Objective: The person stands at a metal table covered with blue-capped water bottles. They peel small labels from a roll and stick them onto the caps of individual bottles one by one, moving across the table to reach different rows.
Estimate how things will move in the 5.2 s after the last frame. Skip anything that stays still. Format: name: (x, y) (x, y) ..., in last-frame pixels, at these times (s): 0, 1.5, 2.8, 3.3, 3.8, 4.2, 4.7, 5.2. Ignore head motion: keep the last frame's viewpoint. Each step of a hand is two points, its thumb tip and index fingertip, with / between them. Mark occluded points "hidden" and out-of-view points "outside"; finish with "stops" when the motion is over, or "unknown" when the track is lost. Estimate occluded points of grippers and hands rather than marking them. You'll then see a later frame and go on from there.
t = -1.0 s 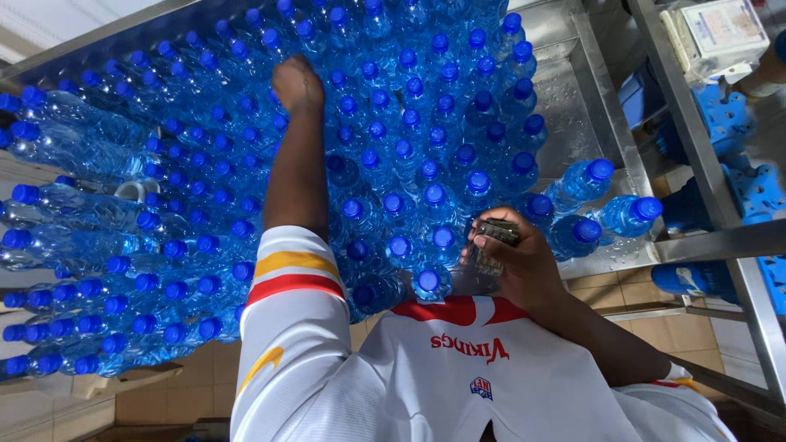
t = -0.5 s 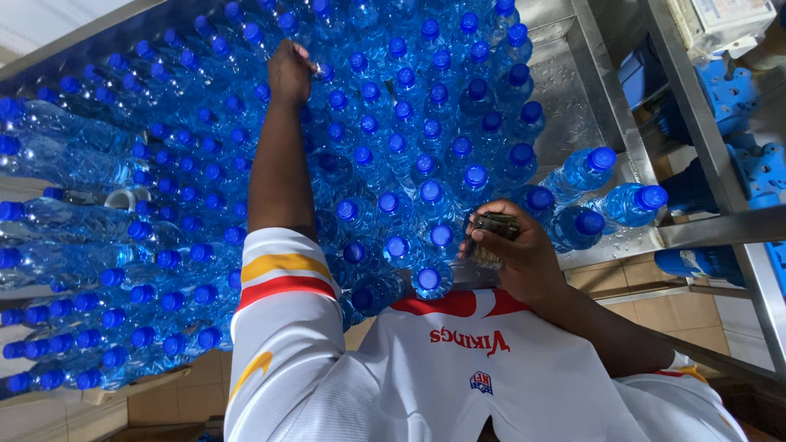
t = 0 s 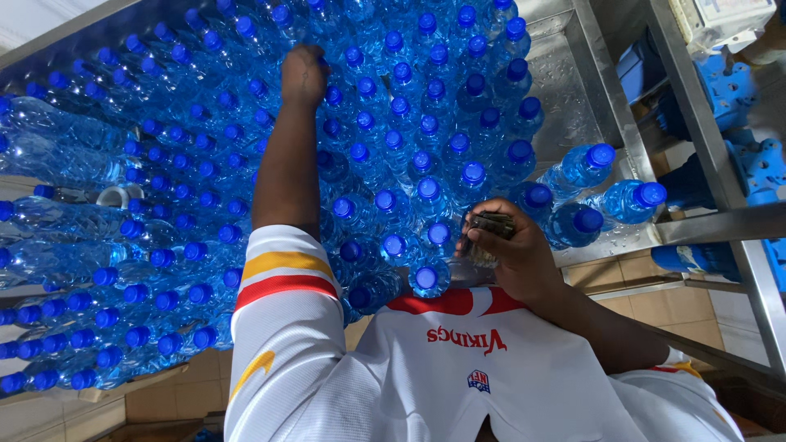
bundle of clear plastic cap labels: (488, 235) (499, 214) (516, 233) stops
small clear cap label: hidden (479, 199) (335, 95) hidden hidden hidden hidden hidden
left hand: (333, 63)/(333, 53) (489, 220)/(475, 197) (353, 92)/(328, 83) (360, 103)/(339, 67) (359, 108)/(341, 55) (355, 113)/(338, 81) (341, 98)/(349, 78) (354, 101)/(345, 74)
right hand: (471, 238)/(472, 227) (499, 211)/(502, 191) (516, 244)/(503, 225) (513, 240)/(509, 224) (514, 239)/(509, 229) (511, 243)/(506, 230) stops

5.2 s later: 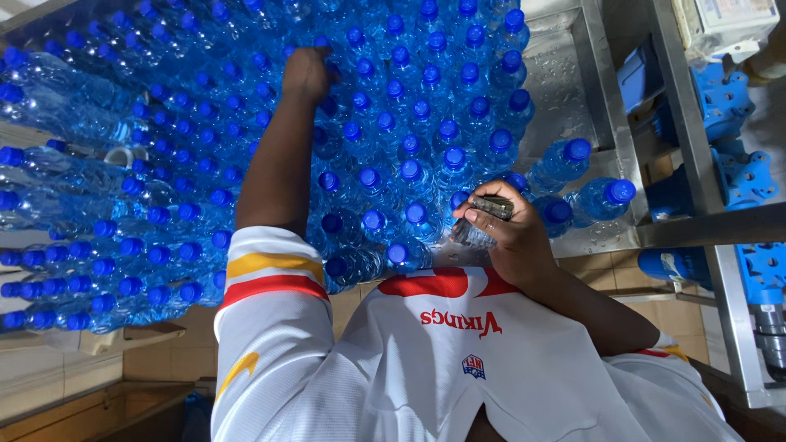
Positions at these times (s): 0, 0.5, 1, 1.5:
bundle of clear plastic cap labels: (485, 217) (490, 201) (515, 207) (538, 212)
small clear cap label: hidden hidden (486, 198) (365, 121)
left hand: (347, 76)/(341, 48) (478, 215)/(470, 198) (485, 219)/(492, 201) (381, 112)/(376, 120)
right hand: (474, 218)/(471, 207) (483, 202)/(488, 179) (503, 203)/(509, 187) (525, 212)/(533, 196)

